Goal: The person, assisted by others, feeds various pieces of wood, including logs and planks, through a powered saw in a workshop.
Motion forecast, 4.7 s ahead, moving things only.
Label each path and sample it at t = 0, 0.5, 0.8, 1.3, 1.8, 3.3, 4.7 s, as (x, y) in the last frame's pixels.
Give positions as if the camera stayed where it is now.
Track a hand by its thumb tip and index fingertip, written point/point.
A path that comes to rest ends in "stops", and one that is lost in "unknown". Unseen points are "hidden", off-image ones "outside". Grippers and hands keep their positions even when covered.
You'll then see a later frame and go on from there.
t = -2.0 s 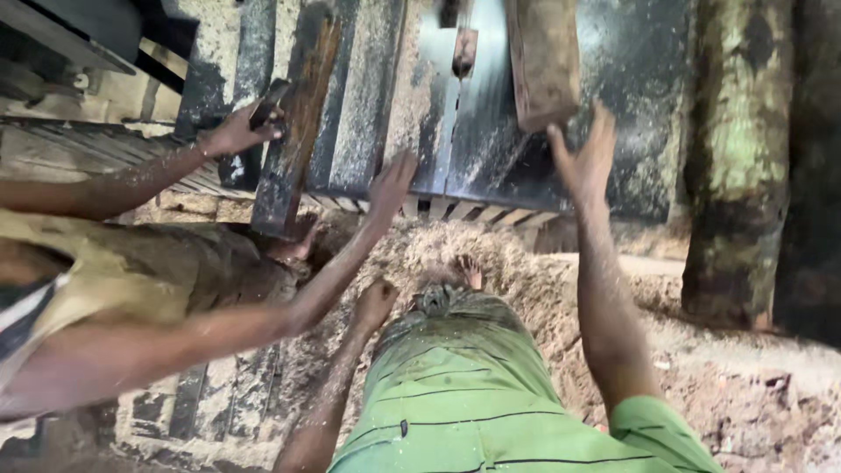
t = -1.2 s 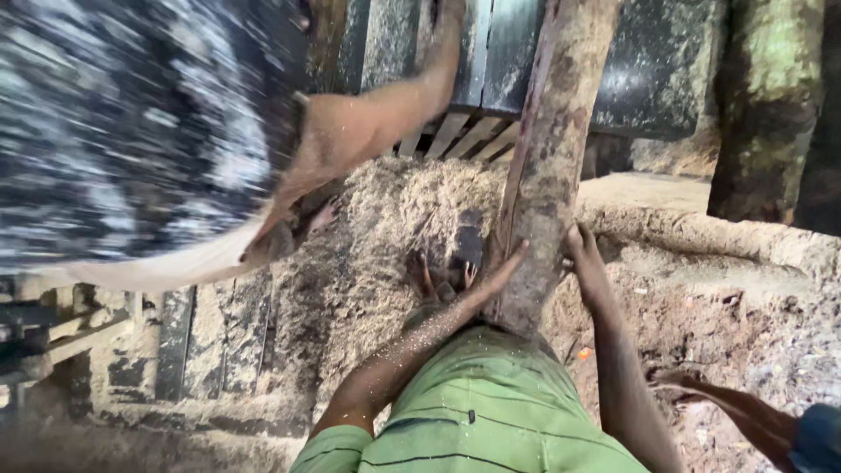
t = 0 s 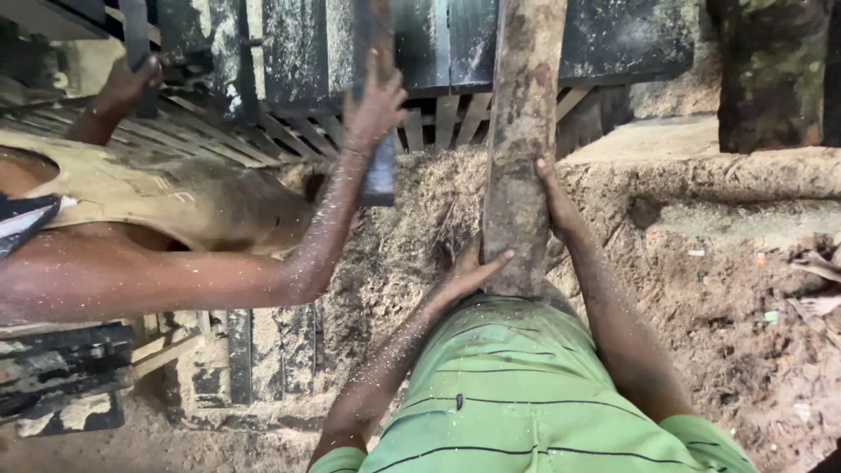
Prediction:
log with bark and pink-streaked wood: (524, 131) (533, 124) (504, 113) (410, 189) (410, 163) outside outside
left hand: (512, 256)/(486, 227) (543, 236)/(535, 223) (559, 221)/(563, 212) (446, 346)/(439, 321) (429, 320)/(421, 305) (450, 118)/(436, 130) outside
right hand: (544, 165)/(533, 160) (579, 120)/(561, 129) (590, 93)/(560, 105) (472, 228)/(451, 233) (460, 212)/(453, 215) (453, 70)/(487, 57) outside

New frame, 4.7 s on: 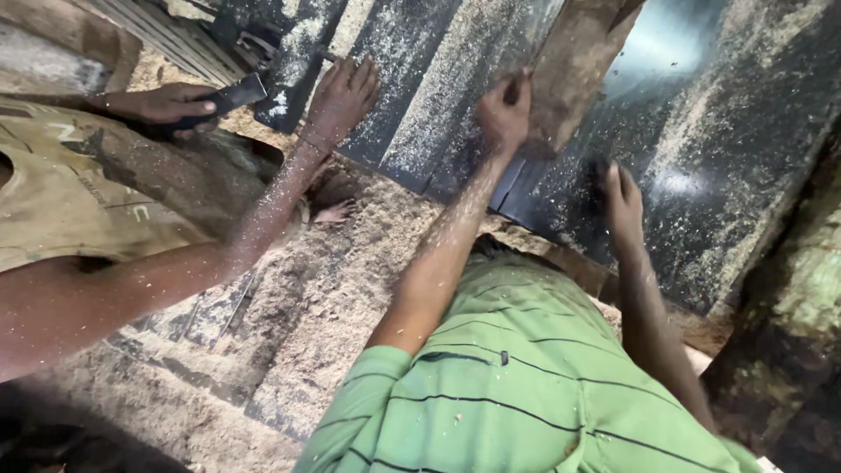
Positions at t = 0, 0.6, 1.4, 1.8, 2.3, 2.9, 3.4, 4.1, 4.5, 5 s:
log with bark and pink-streaked wood: (576, 66) (570, 53) (570, 53) (618, 237) (503, 377) (433, 391) (436, 381) (441, 369) (447, 348) (468, 318)
left hand: (525, 79)/(523, 72) (505, 72)/(504, 72) (409, 308)/(397, 301) (430, 318)/(422, 301) (451, 447)/(451, 422) outside/(364, 470) outside/(373, 459) outside/(373, 452) (390, 450)/(388, 432) (410, 411)/(403, 395)
right hand: (611, 168)/(608, 158) (596, 220)/(611, 193) (614, 120)/(697, 96) (554, 310)/(616, 300) (475, 447)/(502, 421) outside/(439, 470) outside/(442, 452) (402, 463)/(449, 434) (417, 438)/(462, 411) (440, 400)/(483, 375)

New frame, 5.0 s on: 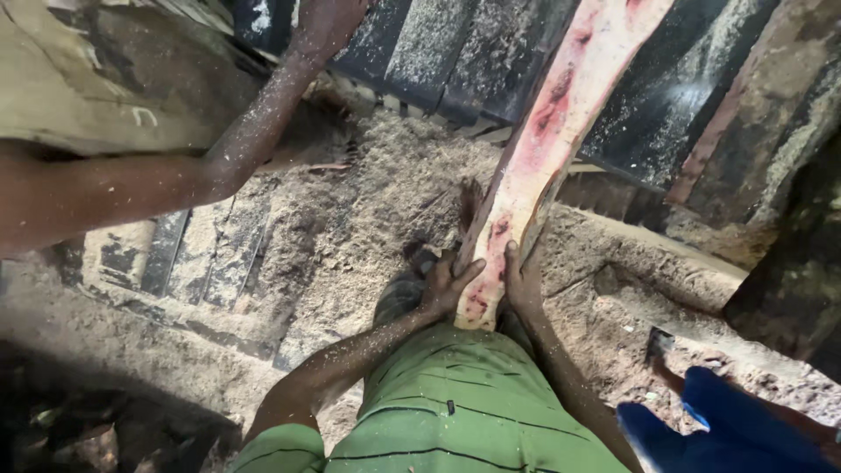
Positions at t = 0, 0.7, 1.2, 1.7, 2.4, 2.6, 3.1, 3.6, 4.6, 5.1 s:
log with bark and pink-streaked wood: (545, 142) (602, 84) (650, 42) outside outside outside outside outside (547, 230) (434, 313)
left hand: (481, 264)/(468, 262) (529, 217)/(505, 219) (569, 188)/(539, 177) (598, 158)/(575, 119) (626, 28)/(613, 12) outside (520, 196)/(516, 188) (405, 335)/(405, 332) (461, 290)/(459, 279) (386, 394)/(391, 383)
right hand: (514, 243)/(551, 221) (563, 192)/(597, 167) (603, 159)/(641, 135) (650, 101)/(686, 78) outside (691, 6)/outside outside (597, 101)/(638, 65) (498, 273)/(566, 260) (441, 343)/(473, 316)

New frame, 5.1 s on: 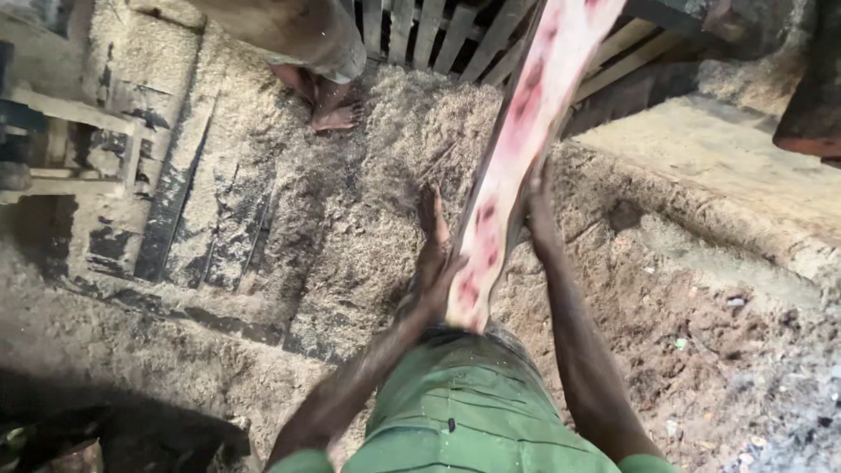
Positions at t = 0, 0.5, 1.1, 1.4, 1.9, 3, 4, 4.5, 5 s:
log with bark and pink-streaked wood: (526, 138) (510, 107) outside outside outside outside hidden hidden hidden
flat bark-covered wood slab: (746, 26) (746, 26) (746, 26) (746, 26) (746, 26) outside (575, 102) (551, 100) (580, 58)
left hand: (466, 259)/(465, 257) (455, 255)/(452, 250) (501, 176)/(488, 175) (529, 106)/(518, 116) (548, 40)/outside outside (502, 265)/(493, 246) (498, 283)/(460, 221) (514, 251)/(483, 188)
right hand: (527, 187)/(555, 165) (510, 158)/(539, 133) (575, 64)/(600, 40) outside outside outside (522, 222)/(568, 191) (510, 216)/(551, 186) (526, 188)/(571, 157)

